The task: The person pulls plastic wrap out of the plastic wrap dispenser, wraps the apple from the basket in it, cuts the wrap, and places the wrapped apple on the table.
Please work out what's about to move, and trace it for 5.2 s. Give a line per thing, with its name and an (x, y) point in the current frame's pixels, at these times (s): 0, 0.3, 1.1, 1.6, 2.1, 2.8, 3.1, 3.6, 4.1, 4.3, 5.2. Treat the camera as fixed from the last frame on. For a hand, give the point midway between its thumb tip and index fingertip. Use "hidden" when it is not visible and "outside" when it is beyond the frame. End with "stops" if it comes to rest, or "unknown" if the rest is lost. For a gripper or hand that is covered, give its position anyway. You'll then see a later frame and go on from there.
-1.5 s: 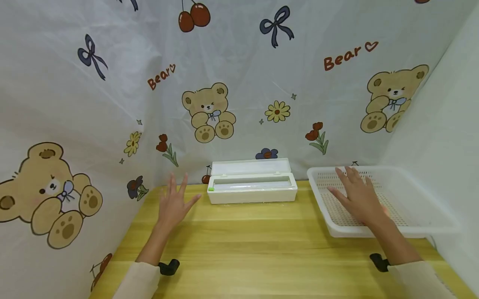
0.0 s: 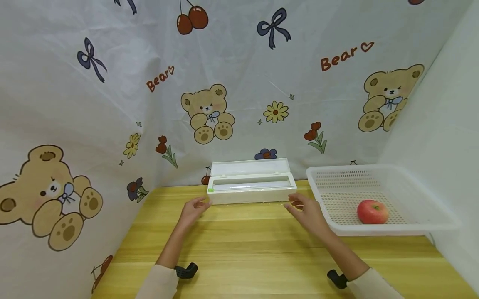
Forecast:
left hand: (211, 201) (213, 203) (215, 205) (218, 205) (221, 205) (225, 205) (224, 203) (222, 193) (221, 187) (220, 185) (219, 181)
right hand: (290, 202) (287, 207) (294, 206) (295, 202) (289, 202) (288, 200) (288, 196) (291, 189) (291, 184) (292, 181) (295, 177)

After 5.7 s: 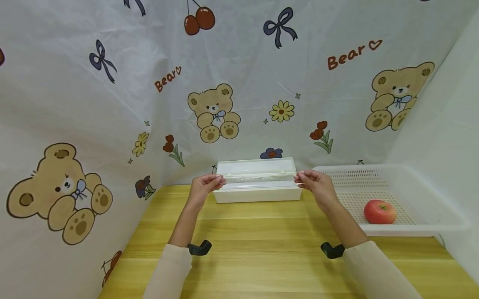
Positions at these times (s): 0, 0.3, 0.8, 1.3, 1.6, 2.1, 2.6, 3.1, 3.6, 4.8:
clear plastic wrap sheet: (260, 179) (260, 179) (260, 176) (260, 175) (260, 174) (260, 172) (260, 179) (261, 188) (262, 195) (262, 221)
left hand: (224, 178) (224, 177) (223, 174) (222, 171) (221, 169) (219, 166) (218, 177) (217, 192) (216, 205) (216, 243)
right hand: (301, 175) (303, 174) (305, 171) (306, 168) (307, 166) (308, 164) (310, 176) (315, 193) (319, 208) (322, 247)

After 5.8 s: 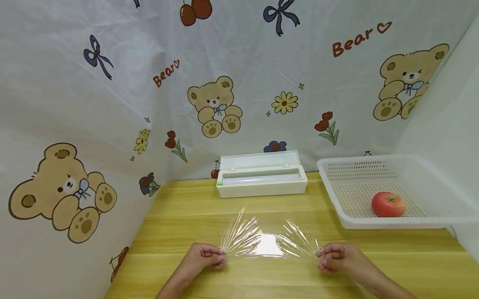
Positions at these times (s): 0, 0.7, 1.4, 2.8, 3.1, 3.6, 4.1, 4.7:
left hand: (227, 258) (228, 262) (227, 264) (226, 258) (223, 256) (227, 246) (229, 239) (230, 242)
right hand: (324, 260) (325, 267) (324, 269) (324, 269) (326, 269) (326, 259) (340, 231) (369, 202)

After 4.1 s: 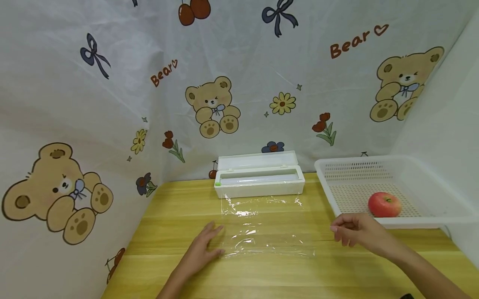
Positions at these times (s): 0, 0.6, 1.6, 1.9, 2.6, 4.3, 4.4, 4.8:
right hand: (337, 232) (366, 202) (393, 186) (397, 185) (390, 192) unknown

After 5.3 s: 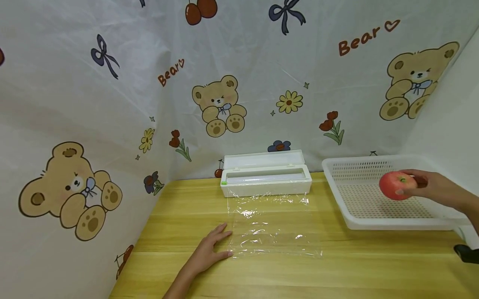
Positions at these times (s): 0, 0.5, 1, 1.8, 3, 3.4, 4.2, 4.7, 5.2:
red apple: (397, 185) (385, 182) (363, 190) (320, 215) (284, 219) (278, 222) stops
right hand: (403, 184) (392, 181) (370, 189) (323, 214) (286, 219) (278, 221) (276, 223) (277, 222) (280, 220)

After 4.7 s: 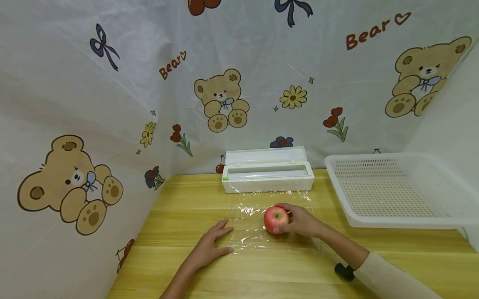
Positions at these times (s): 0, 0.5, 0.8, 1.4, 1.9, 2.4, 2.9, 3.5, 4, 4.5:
clear plastic wrap sheet: (270, 223) (270, 223) (270, 223) (270, 223) (270, 223) (270, 223) (272, 223) (273, 220) (272, 216) (271, 212)
right hand: (278, 219) (282, 217) (288, 217) (312, 236) (316, 247) (318, 252) (320, 252) (321, 244) (321, 236) (319, 227)

